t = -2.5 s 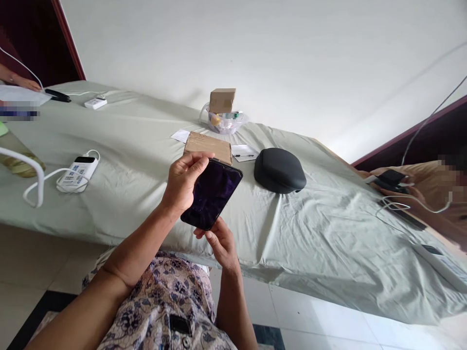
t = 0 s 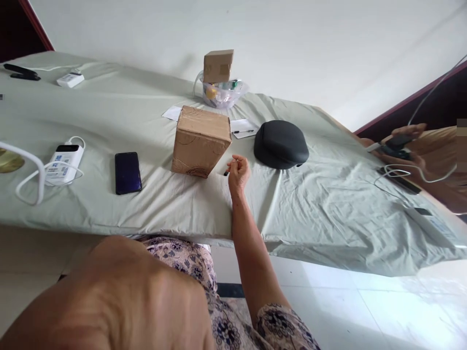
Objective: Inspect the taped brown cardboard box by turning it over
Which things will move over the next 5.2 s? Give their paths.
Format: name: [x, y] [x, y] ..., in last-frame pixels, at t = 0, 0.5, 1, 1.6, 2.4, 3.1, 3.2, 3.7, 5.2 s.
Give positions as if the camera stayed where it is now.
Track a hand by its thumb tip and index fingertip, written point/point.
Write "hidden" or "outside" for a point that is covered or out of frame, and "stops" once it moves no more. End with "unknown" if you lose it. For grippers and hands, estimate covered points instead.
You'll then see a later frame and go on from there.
taped brown cardboard box: [201, 141] [201, 141] [201, 141] [201, 140] [182, 140] [183, 150] [183, 149] [181, 149] [191, 147]
black marker pen: [227, 172] [227, 172] [227, 172] [227, 172] [228, 167] [241, 167] stops
right hand: [234, 160]/[232, 157] [234, 161]/[232, 157] [234, 159]/[232, 157] [208, 167]/[213, 156] [219, 167]/[218, 165] [221, 161]/[222, 152] [211, 166]/[217, 150] [218, 164]/[216, 151] [221, 160]/[215, 156]

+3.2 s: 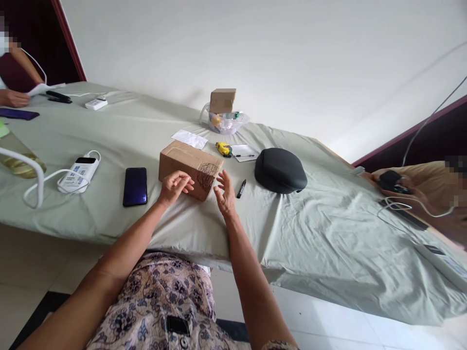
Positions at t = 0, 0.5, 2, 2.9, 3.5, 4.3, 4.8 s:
taped brown cardboard box: [190, 168] [188, 169] [197, 167] [200, 166] [203, 173] [203, 179] [202, 173]
left hand: [190, 178]/[190, 182] [221, 177]/[222, 165] [195, 186]/[204, 177] [176, 171]/[177, 160] [178, 172]/[180, 164] [175, 170]/[175, 165] [170, 169]/[170, 167]
right hand: [215, 186]/[221, 171] [222, 185]/[220, 173] [224, 181]/[219, 178] [208, 190]/[217, 170] [224, 190]/[227, 169] [234, 180]/[234, 173] [233, 179]/[226, 177]

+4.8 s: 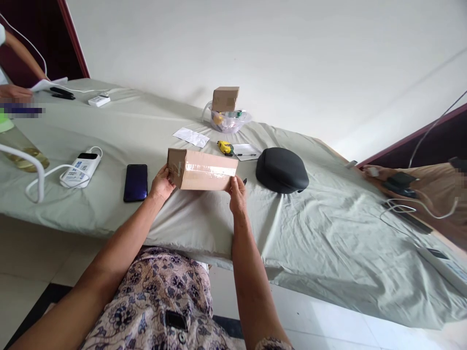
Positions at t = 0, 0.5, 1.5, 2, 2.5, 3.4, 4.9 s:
right hand: [233, 177]/[227, 175] [227, 179]/[231, 170] [208, 181]/[236, 169] [216, 181]/[235, 168] [228, 179]/[227, 177] [208, 183]/[215, 172] [214, 184]/[210, 176]

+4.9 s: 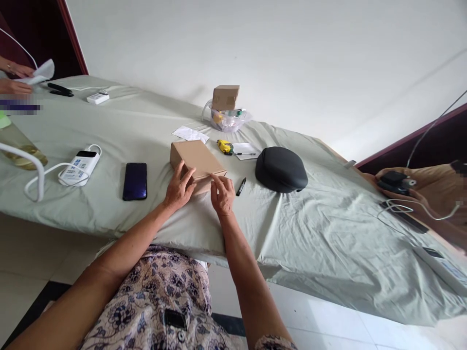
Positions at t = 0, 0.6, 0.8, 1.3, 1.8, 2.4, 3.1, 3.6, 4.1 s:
taped brown cardboard box: [197, 165] [200, 164] [200, 164] [197, 163] [197, 160] [198, 165] [195, 162] [204, 165] [206, 167]
left hand: [194, 183]/[194, 169] [185, 176]/[182, 163] [183, 183]/[181, 169] [190, 187]/[177, 168] [183, 184]/[176, 171] [189, 182]/[177, 174] [199, 186]/[187, 165] [190, 182]/[191, 168] [186, 180]/[189, 167]
right hand: [214, 183]/[210, 175] [219, 180]/[219, 183] [215, 185]/[217, 187] [197, 189]/[211, 189] [204, 188]/[209, 192] [204, 189]/[208, 196] [194, 196]/[192, 196] [191, 193]/[189, 178] [216, 182]/[221, 169]

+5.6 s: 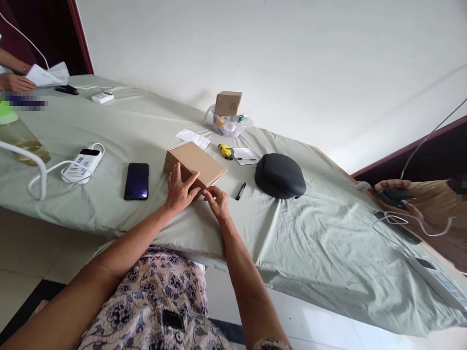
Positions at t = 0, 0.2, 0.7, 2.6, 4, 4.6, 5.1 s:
taped brown cardboard box: [196, 167] [197, 168] [199, 168] [204, 163] [204, 165] [201, 172] [196, 164]
left hand: [197, 188]/[197, 173] [203, 194]/[197, 174] [201, 194]/[198, 176] [188, 178]/[185, 166] [191, 179]/[185, 168] [195, 183]/[187, 172] [184, 173]/[176, 166]
right hand: [203, 190]/[203, 196] [205, 189]/[206, 199] [209, 188]/[209, 198] [223, 183]/[225, 182] [222, 183]/[225, 181] [213, 186]/[216, 193] [218, 183]/[215, 178]

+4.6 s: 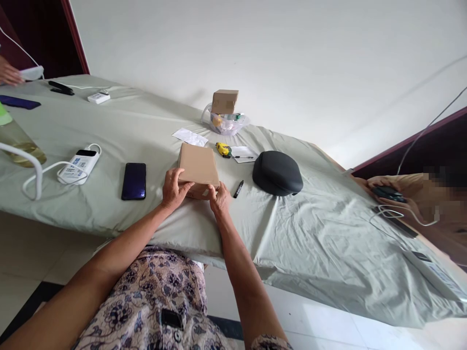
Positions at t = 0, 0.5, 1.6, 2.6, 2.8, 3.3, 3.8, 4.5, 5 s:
taped brown cardboard box: [198, 170] [193, 162] [197, 164] [204, 169] [205, 170] [214, 175] [207, 171] [199, 169] [193, 168]
left hand: [192, 181]/[184, 171] [181, 172]/[173, 165] [194, 183]/[166, 159] [191, 181]/[171, 157] [191, 181]/[172, 157] [194, 195]/[185, 161] [197, 189]/[183, 166] [187, 176]/[173, 160] [170, 166]/[163, 156]
right hand: [209, 185]/[213, 191] [214, 181]/[212, 176] [195, 190]/[193, 185] [214, 183]/[216, 182] [229, 179]/[230, 179] unknown

